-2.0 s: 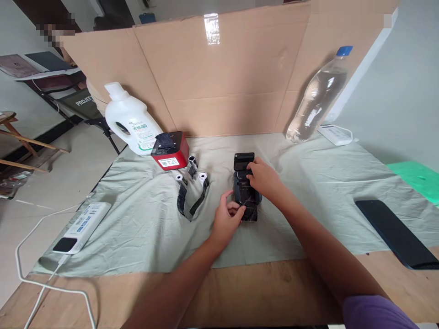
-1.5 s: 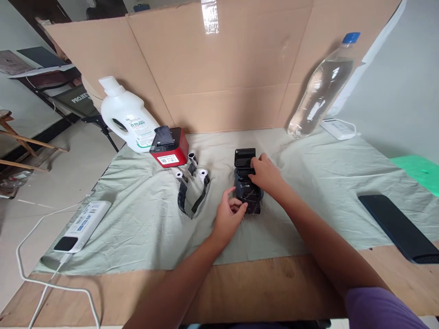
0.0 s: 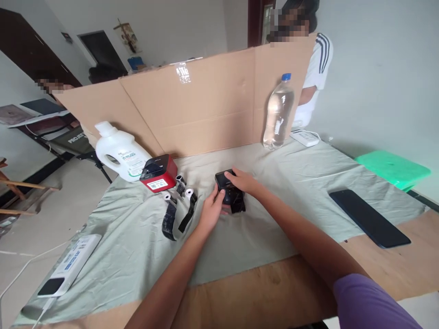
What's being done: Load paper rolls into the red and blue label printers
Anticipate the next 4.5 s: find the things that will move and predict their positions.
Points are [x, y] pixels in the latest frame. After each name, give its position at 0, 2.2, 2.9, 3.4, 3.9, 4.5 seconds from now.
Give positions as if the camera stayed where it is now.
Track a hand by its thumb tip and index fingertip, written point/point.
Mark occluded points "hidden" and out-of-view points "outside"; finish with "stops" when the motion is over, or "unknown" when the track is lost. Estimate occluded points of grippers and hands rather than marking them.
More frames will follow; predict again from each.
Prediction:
dark blue label printer: [228, 188] [282, 157] stops
red label printer: [159, 175] [155, 153] [225, 179] [227, 181] [227, 180] [226, 184]
right hand: [225, 172]/[228, 173] [156, 170]/[163, 136] [227, 195]/[237, 167] [229, 198]/[240, 170] [228, 198]/[238, 171] [235, 189]/[239, 167]

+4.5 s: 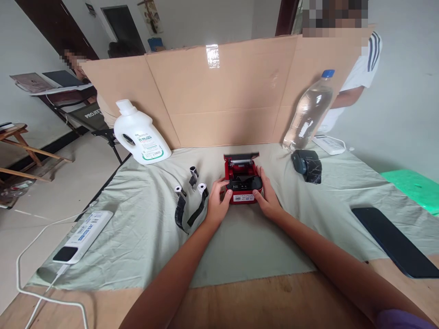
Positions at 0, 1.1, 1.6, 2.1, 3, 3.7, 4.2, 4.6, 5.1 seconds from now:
paper roll with wide dark tail: [241, 181] [214, 160] [144, 188] [153, 193] stops
paper roll with black tail: [179, 192] [179, 192] [178, 192] [176, 192] [242, 162] [243, 184] [244, 186] [244, 189] hidden
right hand: [253, 190]/[260, 167] [214, 161]/[209, 158] [146, 193]/[143, 188] [172, 194]/[177, 190] [247, 163]/[243, 162] [243, 164]/[244, 169] [249, 158]/[242, 155] [251, 171]/[248, 151] [251, 171]/[248, 153]

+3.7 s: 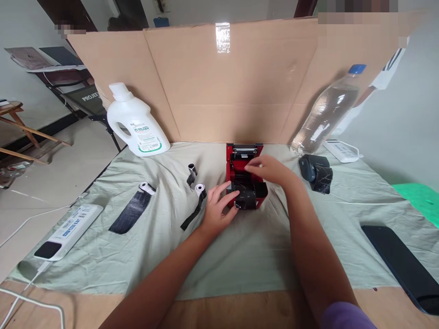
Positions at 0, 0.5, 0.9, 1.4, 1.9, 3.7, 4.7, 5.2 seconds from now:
dark blue label printer: [313, 170] [313, 170] [313, 170] [313, 170] [313, 170] [313, 170] [314, 171] [254, 180]
red label printer: [246, 181] [247, 183] [246, 182] [246, 183] [247, 184] [159, 157] stops
left hand: [235, 204]/[238, 193] [235, 204]/[239, 194] [236, 203]/[237, 192] [237, 200]/[234, 180] [239, 201]/[233, 179] [154, 168]/[150, 155] unknown
right hand: [247, 167]/[248, 172] [254, 161]/[246, 156] [255, 176]/[253, 153] [255, 176]/[253, 155] [259, 176]/[253, 164] [158, 169]/[157, 150] [306, 170]/[328, 163] [245, 184]/[264, 162]

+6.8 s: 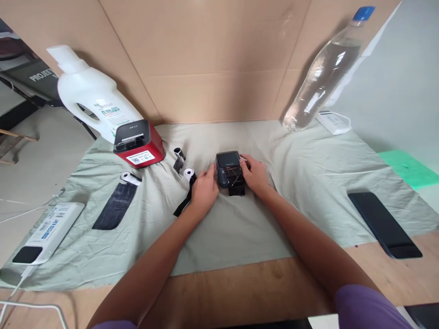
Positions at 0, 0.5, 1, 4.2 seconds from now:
paper roll with crinkled black tail: [235, 181] [235, 181] [234, 181] [230, 160]
right hand: [241, 160]/[237, 155] [242, 160]/[240, 151] [242, 161]/[238, 156] [226, 161]/[222, 157]

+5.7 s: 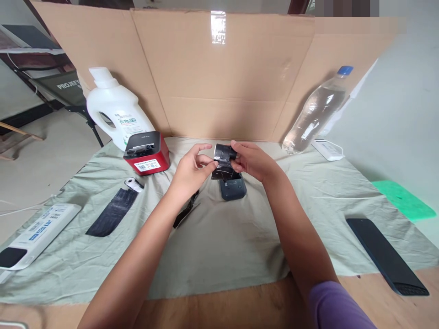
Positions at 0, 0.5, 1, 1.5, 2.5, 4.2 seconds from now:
paper roll with crinkled black tail: [225, 153] [224, 154] [220, 159] [212, 155] [154, 193] [153, 193]
paper roll with black tail: [185, 212] [185, 212] [185, 212] [185, 212] [185, 212] [209, 170]
left hand: [220, 163]/[213, 148] [215, 164]/[212, 138] [214, 165]/[220, 148] [216, 164]/[214, 165] [161, 191]/[151, 194] [213, 169]/[207, 158]
right hand: [226, 139]/[235, 153] [224, 140]/[223, 150] [220, 142]/[225, 161] [219, 160]/[219, 164] [225, 148]/[226, 150] [209, 160]/[204, 158]

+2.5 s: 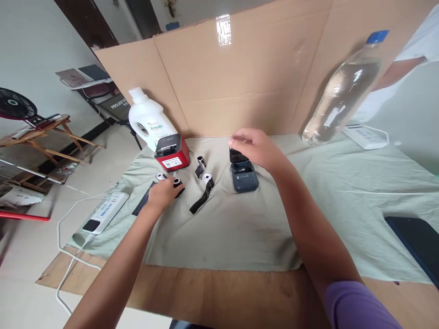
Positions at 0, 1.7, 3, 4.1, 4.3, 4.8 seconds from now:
paper roll with black tail: [208, 180] [219, 163] [242, 170] [241, 169] [240, 171] [245, 183]
left hand: [182, 184]/[175, 187] [223, 163]/[219, 154] [246, 186]/[239, 172] [247, 184]/[239, 173] [247, 186]/[247, 183] [249, 193]/[251, 192]
right hand: [228, 142]/[231, 145] [219, 156]/[216, 154] [247, 163]/[242, 161] [244, 165]/[247, 158] [241, 156]/[244, 141] [245, 168]/[240, 164]

